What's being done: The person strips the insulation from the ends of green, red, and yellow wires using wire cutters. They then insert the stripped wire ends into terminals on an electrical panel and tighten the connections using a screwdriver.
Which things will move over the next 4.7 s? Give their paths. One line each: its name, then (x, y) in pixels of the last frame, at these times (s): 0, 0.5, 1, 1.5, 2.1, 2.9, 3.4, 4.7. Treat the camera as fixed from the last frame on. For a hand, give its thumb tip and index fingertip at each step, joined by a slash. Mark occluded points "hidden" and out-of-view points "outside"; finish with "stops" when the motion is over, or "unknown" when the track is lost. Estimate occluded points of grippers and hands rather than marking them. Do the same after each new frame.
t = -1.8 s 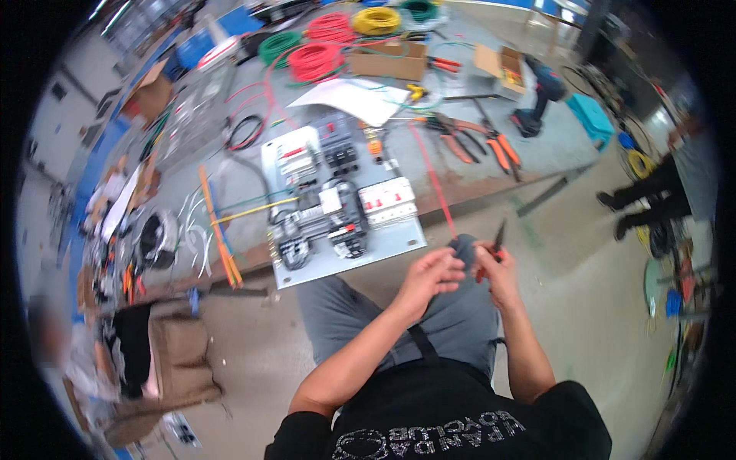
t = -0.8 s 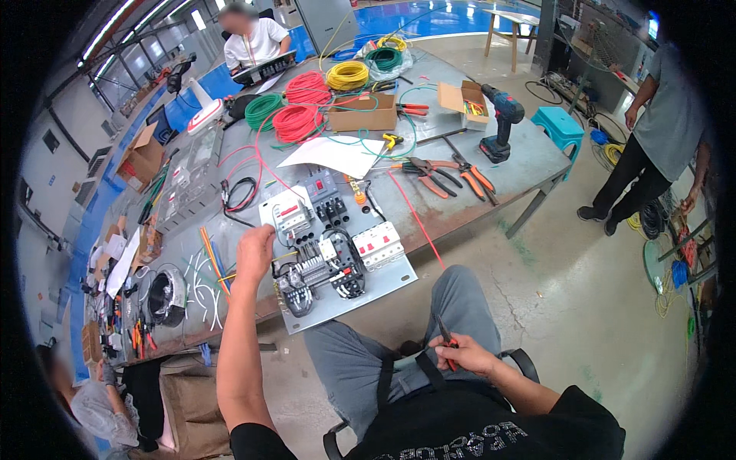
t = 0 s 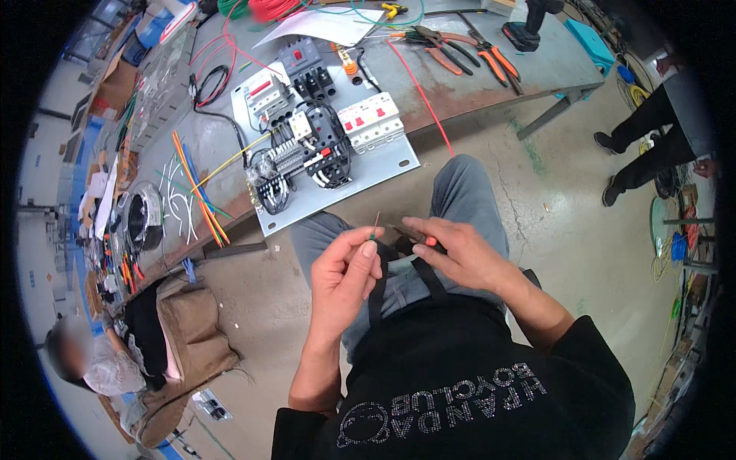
red-handled needle-nose pliers: (421, 238) (414, 241) (424, 267) (422, 281) (420, 279) (421, 300) (422, 301) (417, 259)
short green wire: (373, 237) (374, 238) (385, 260) (383, 275) (381, 269) (306, 276) (305, 275) (288, 282)
left hand: (369, 245)/(379, 231) (372, 246)/(374, 233) (383, 268)/(388, 267) (380, 282)/(387, 284) (379, 275)/(380, 276) (384, 314)/(378, 297) (383, 311)/(381, 295) (378, 273)/(376, 265)
right hand: (418, 252)/(410, 223) (420, 254)/(409, 217) (421, 277)/(426, 262) (417, 292)/(425, 279) (414, 293)/(407, 270) (416, 325)/(398, 309) (416, 321)/(395, 301) (409, 274)/(388, 245)

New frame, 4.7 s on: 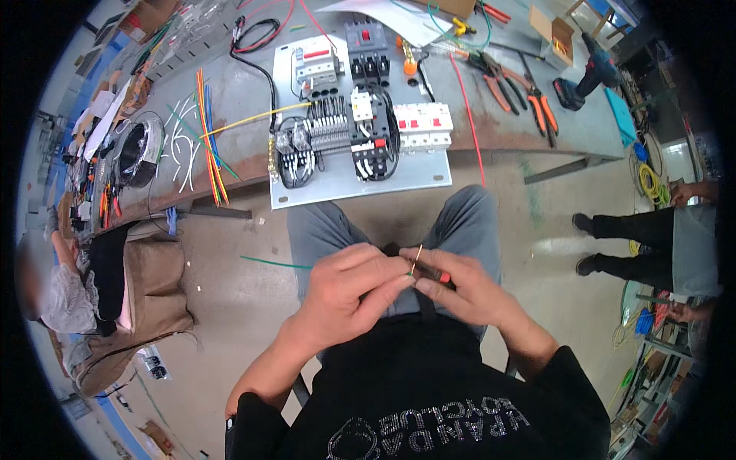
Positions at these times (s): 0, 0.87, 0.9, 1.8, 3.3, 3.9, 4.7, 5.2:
red-handled needle-nose pliers: (435, 274) (440, 276) (440, 275) (431, 321) (430, 288) (435, 310) (441, 299) (440, 291)
short green wire: (306, 267) (314, 269) (314, 268) (366, 246) (302, 286) (323, 265) (312, 279) (311, 283)
left hand: (404, 280)/(406, 271) (410, 285)/(411, 273) (409, 285)/(411, 272) (385, 307)/(401, 291) (398, 287)/(407, 262) (405, 301)/(421, 277) (406, 300)/(418, 276) (407, 290)/(420, 268)
right hand: (423, 286)/(409, 253) (435, 282)/(425, 244) (434, 283)/(423, 246) (453, 341)/(420, 370) (419, 287)/(424, 272) (434, 339)/(409, 338) (426, 319)/(419, 312) (423, 297)/(424, 282)

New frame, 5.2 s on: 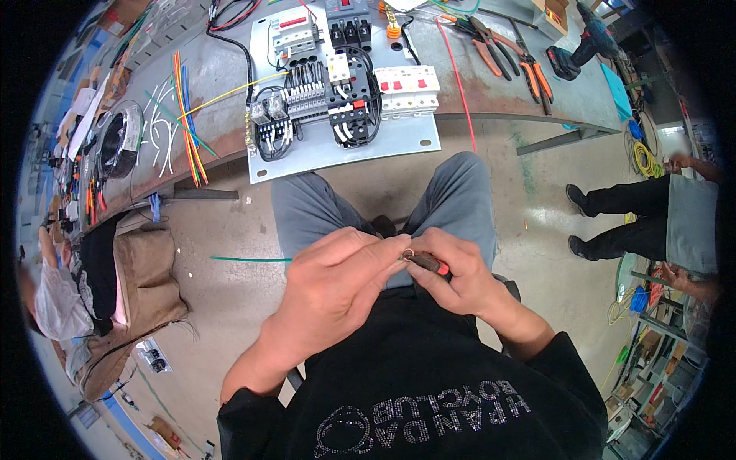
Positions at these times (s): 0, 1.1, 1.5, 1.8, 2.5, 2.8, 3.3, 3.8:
red-handled needle-nose pliers: (430, 263) (437, 217) (563, 190) (574, 196) (588, 173) (576, 163) (515, 160) (484, 141)
short green wire: (286, 260) (296, 276) (496, 152) (485, 149) (496, 174) (509, 196) (449, 130) (446, 77)
left hand: (392, 263)/(405, 238) (399, 255)/(405, 241) (291, 208)/(279, 174) (361, 231)/(362, 186) (467, 229)/(463, 208) (466, 216)/(458, 192) (454, 138)/(456, 152) (469, 111)/(435, 91)
right hand: (412, 270)/(412, 254) (416, 242)/(417, 247) (544, 188)/(537, 192) (556, 201)/(549, 208) (575, 189)/(572, 194) (570, 181)/(566, 184) (502, 170)/(498, 177) (466, 146)/(462, 150)

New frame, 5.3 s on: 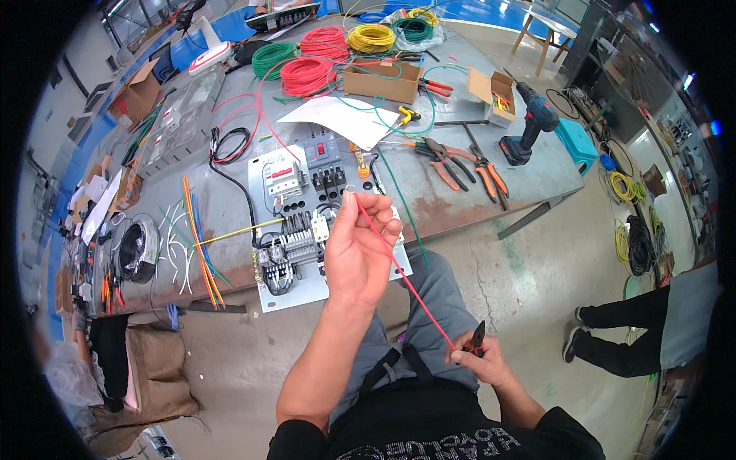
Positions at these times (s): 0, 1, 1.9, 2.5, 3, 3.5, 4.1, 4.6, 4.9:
red-handled needle-nose pliers: (476, 343) (456, 299) (446, 365) (445, 376) (447, 341) (456, 308) (479, 260) (474, 307) (460, 256)
short red wire: (405, 279) (426, 268) (356, 314) (341, 332) (320, 355) (408, 323) (398, 299) (429, 238) (419, 212)
left hand: (341, 196)/(366, 197) (421, 279)/(430, 269) (415, 353)/(424, 343) (410, 366)/(419, 355) (403, 341)/(409, 332) (410, 331)/(413, 326) (401, 320)/(406, 318) (436, 268)/(433, 257) (307, 296)/(313, 283)
right hand: (454, 356)/(453, 356) (441, 322)/(431, 300) (445, 387)/(447, 396) (434, 399)/(437, 394) (437, 363)/(428, 354) (423, 325)/(427, 322) (453, 277)/(453, 278) (454, 312)/(453, 324) (446, 261)/(447, 275)

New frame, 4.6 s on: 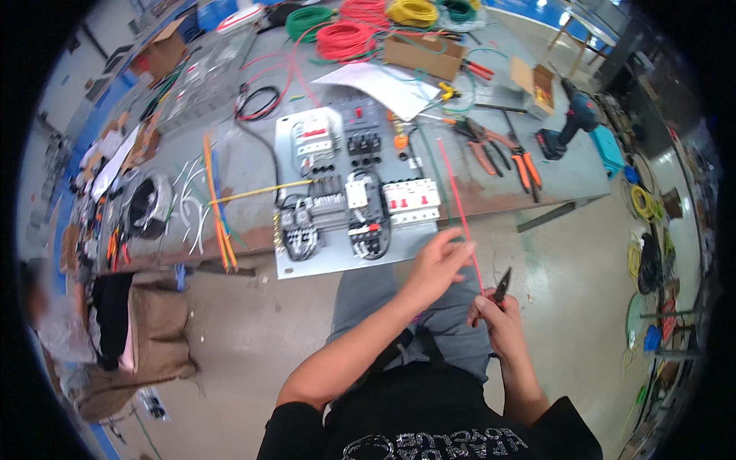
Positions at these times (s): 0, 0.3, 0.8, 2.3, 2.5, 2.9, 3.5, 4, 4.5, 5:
red-handled needle-nose pliers: (499, 297) (490, 242) (505, 272) (433, 304) (429, 310) (431, 313) (433, 341) (427, 362) (427, 362) (425, 344)
short red wire: (463, 219) (453, 191) (442, 174) stops
short yellow wire: (260, 191) (260, 191) (248, 193) (385, 323) (378, 331) (398, 308) (406, 330) (339, 322) (339, 322) (332, 328)
left hand: (468, 251)/(464, 239) (333, 265)/(340, 251) (292, 186)/(294, 176) (390, 320)/(394, 309) (397, 314)/(402, 304) (399, 316)/(400, 302) (405, 337)/(408, 328) (398, 365)/(399, 356) (399, 363)/(398, 353) (406, 351)/(403, 343)
right hand: (479, 299)/(475, 311) (476, 245)/(474, 260) (491, 274)/(488, 269) (429, 316)/(429, 295) (427, 320)/(427, 298) (431, 323)/(429, 299) (423, 359)/(421, 345) (419, 380)/(408, 367) (417, 375)/(409, 360) (421, 350)/(415, 331)

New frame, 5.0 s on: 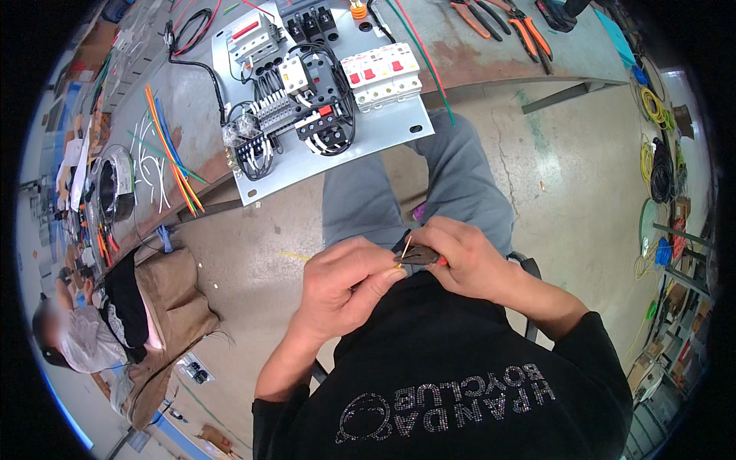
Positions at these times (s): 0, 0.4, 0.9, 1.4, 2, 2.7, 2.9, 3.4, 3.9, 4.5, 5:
red-handled needle-nose pliers: (428, 255) (429, 252) (436, 240) (423, 287) (427, 294) (426, 285) (426, 272) (425, 242) (433, 259) (432, 249) (442, 267)
short yellow wire: (304, 258) (296, 263) (292, 270) (377, 246) (342, 243) (307, 239) (298, 252) (297, 284) (300, 253) (295, 271) (306, 249)
left hand: (400, 273)/(395, 263) (396, 264)/(395, 256) (390, 260)/(394, 240) (372, 253)/(373, 233) (381, 255)/(381, 239) (376, 261)/(387, 235) (375, 257)/(386, 229) (388, 244)/(394, 225) (389, 254)/(396, 232) (393, 257)/(400, 241) (396, 269)/(404, 251)
right hand: (425, 262)/(413, 240) (418, 264)/(405, 237) (427, 261)/(408, 234) (435, 311)/(395, 335) (446, 309)/(417, 348) (421, 311)/(417, 324) (411, 297)/(414, 297) (417, 241)/(417, 227) (424, 289)/(406, 275) (418, 258)/(407, 236) (437, 300)/(417, 296)

